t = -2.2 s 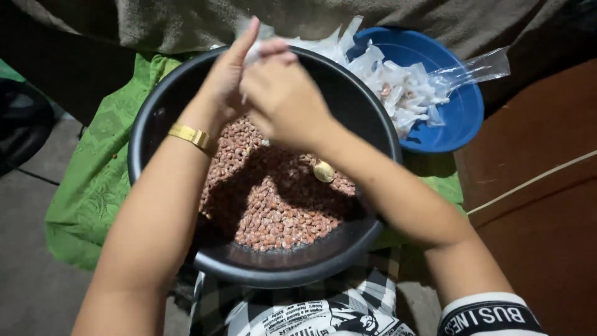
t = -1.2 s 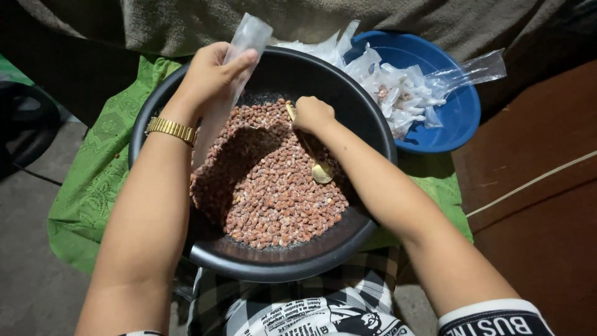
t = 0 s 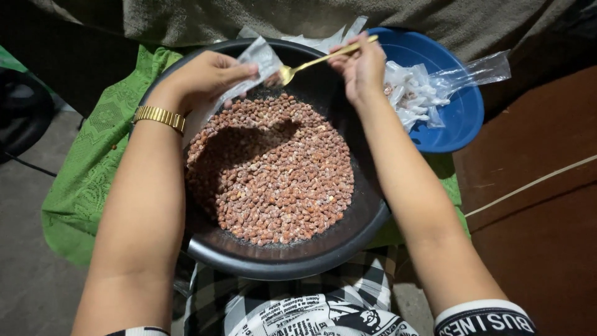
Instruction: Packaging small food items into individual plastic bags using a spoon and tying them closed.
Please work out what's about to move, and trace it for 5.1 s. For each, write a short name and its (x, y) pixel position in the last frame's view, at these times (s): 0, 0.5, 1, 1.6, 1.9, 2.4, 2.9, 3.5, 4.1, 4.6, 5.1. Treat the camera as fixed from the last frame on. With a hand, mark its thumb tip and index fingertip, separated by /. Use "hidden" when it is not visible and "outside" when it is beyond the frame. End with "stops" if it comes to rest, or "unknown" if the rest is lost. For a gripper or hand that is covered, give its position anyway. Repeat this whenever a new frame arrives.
gold spoon: (319, 61) (330, 52) (331, 53) (331, 55) (332, 54) (326, 58) (336, 45) (293, 135) stops
small clear plastic bag: (229, 91) (234, 106) (234, 108) (234, 108) (233, 107) (236, 110) (233, 102) (266, 65) (305, 96) (316, 90) (286, 84)
left hand: (257, 73)/(249, 90) (263, 98)/(253, 109) (264, 100)/(248, 111) (261, 100)/(250, 108) (259, 95)/(255, 107) (267, 98)/(259, 113) (259, 61)/(263, 78) (266, 25)/(274, 17) (302, 124)/(290, 128) (319, 92)/(312, 112) (285, 92)/(281, 103)
right hand: (362, 34)/(350, 42) (388, 24)/(372, 33) (387, 23)/(371, 33) (384, 23)/(368, 33) (384, 23)/(368, 33) (365, 21)/(353, 34) (412, 19)/(386, 26) (264, 97)/(261, 82) (325, 28)/(317, 45) (341, 18)/(335, 40) (295, 83)/(280, 58)

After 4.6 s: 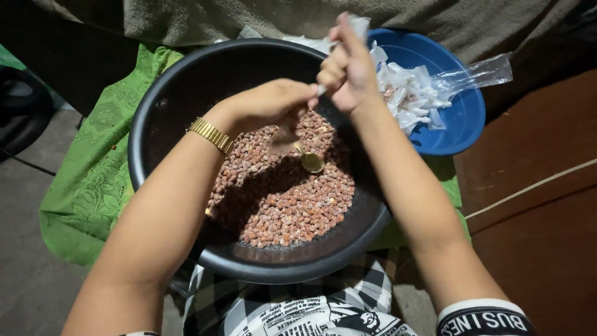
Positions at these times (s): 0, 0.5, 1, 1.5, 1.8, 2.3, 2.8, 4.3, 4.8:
small clear plastic bag: (317, 91) (287, 85) (275, 70) (279, 73) (279, 72) (294, 51) (283, 55) hidden hidden
left hand: (320, 93)/(314, 113) (286, 93)/(282, 104) (275, 45)/(276, 43) (282, 67)/(284, 58) (275, 61)/(284, 63) (290, 51)/(291, 58) (285, 51)/(291, 58) (245, 65)/(247, 22) (265, 69)/(266, 21)
right hand: (343, 19)/(337, 42) (296, 84)/(282, 58) (276, 84)/(277, 99) (284, 66)/(280, 64) (270, 73)/(280, 68) (292, 51)/(294, 53) (296, 53)/(295, 52) (400, 29)/(453, 22) (359, 42)/(364, 51)

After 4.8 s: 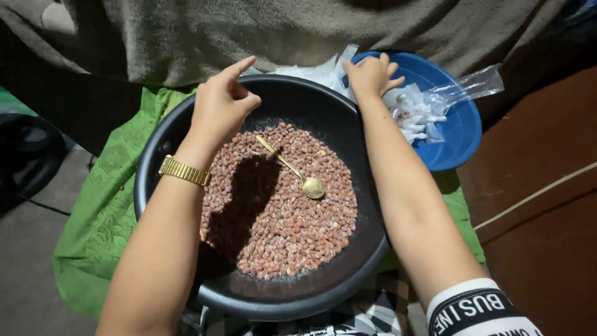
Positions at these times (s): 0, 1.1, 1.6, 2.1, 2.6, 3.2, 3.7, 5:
gold spoon: (290, 166) (290, 166) (283, 156) (282, 115) (289, 110) (320, 68) (319, 68) (326, 55)
small clear plastic bag: hidden (231, 120) (235, 122) (218, 121) (213, 117) (210, 122) (226, 132) (228, 143)
left hand: (255, 99)/(252, 55) (258, 86)/(253, 98) (259, 104)/(262, 101) (256, 85)/(247, 105) (245, 76)/(243, 104) (248, 84)/(237, 121) (260, 105)/(264, 108) (259, 95)/(269, 96)
right hand: (346, 62)/(352, 70) (275, 127)/(272, 128) (276, 145)/(274, 140) (286, 79)/(284, 89) (305, 77)/(299, 83) (366, 39)/(353, 49) (354, 34)/(345, 45) (368, 25)/(353, 34)

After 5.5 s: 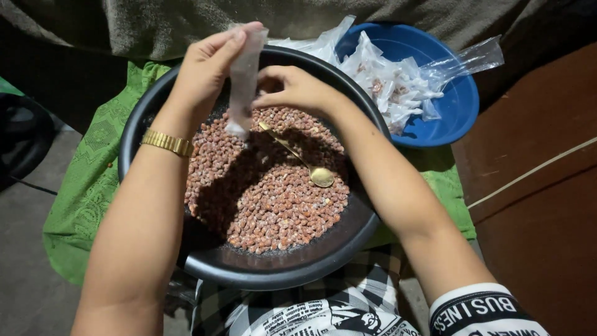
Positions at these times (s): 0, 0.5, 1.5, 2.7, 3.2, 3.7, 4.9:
small clear plastic bag: (243, 82) (268, 66) (253, 73) (259, 59) (258, 50) (251, 47) hidden
left hand: (246, 38)/(259, 29) (273, 89)/(271, 105) (258, 63)/(256, 58) (258, 55)/(262, 51) (259, 46)/(262, 47) (250, 47)/(250, 49) (253, 54)/outside
right hand: (261, 103)/(250, 88) (298, 32)/outside (258, 57)/(258, 66) (256, 53)/(261, 57) (269, 47)/(269, 45) (258, 50)/(261, 50) (375, 21)/(389, 15)

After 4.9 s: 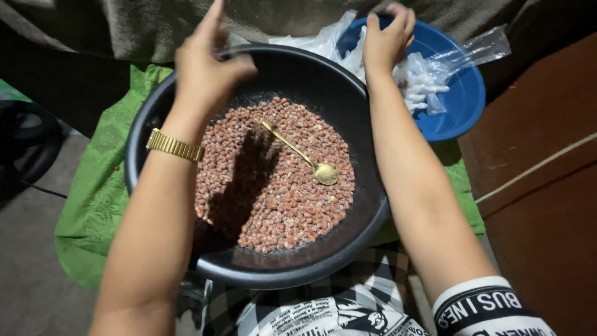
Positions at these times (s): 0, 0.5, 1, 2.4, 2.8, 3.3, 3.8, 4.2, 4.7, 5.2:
gold spoon: (298, 152) (298, 152) (298, 152) (301, 151) (259, 111) (287, 86) (326, 38) (324, 44) stops
small clear plastic bag: hidden hidden (276, 23) (195, 92) (204, 93) (207, 98) (208, 103) (208, 105) stops
left hand: (248, 59)/(228, 2) (264, 78)/(265, 39) (207, 24)/(264, 58) (196, 18)/(205, 20) (223, 35)/(225, 54) (240, 54)/(239, 64) (247, 75)/(247, 74) (243, 68)/(247, 89) (249, 78)/(256, 87) (248, 75)/(255, 83)
right hand: (373, 19)/(387, 12) (354, 24)/(360, 27) (256, 46)/(253, 49) (256, 116)/(271, 120) (270, 73)/(265, 83) (313, 48)/(302, 57) (380, 1)/(362, 16) (375, 5)/(358, 20) (372, 1)/(355, 17) (375, 0)/(357, 15)

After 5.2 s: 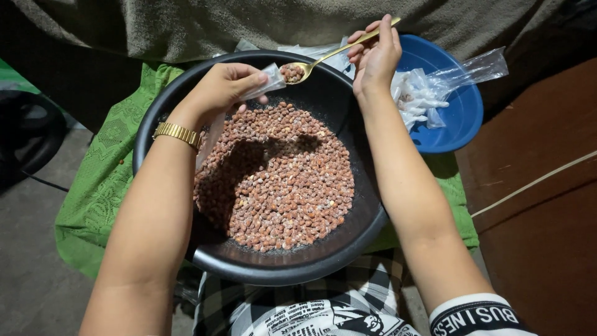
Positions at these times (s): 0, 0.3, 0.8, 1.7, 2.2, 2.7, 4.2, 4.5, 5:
gold spoon: (334, 52) (340, 49) (338, 50) (318, 111) (301, 149) stops
small clear plastic bag: (229, 105) (228, 107) (228, 112) (222, 112) (255, 77) (276, 85) (281, 53) (274, 62) (281, 57)
left hand: (266, 78)/(271, 86) (266, 71)/(272, 85) (267, 72)/(264, 91) (260, 65)/(268, 64) (259, 45)/(272, 35) (282, 96)/(271, 104) (280, 53)/(277, 54) (273, 53)/(276, 51) (272, 56)/(272, 52)
right hand: (389, 17)/(371, 30) (398, 15)/(378, 28) (394, 10)/(375, 25) (321, 57)/(318, 55) (265, 81)/(260, 78) (287, 81)/(264, 60) (286, 50)/(289, 51) (282, 56)/(283, 55) (282, 50)/(280, 49)

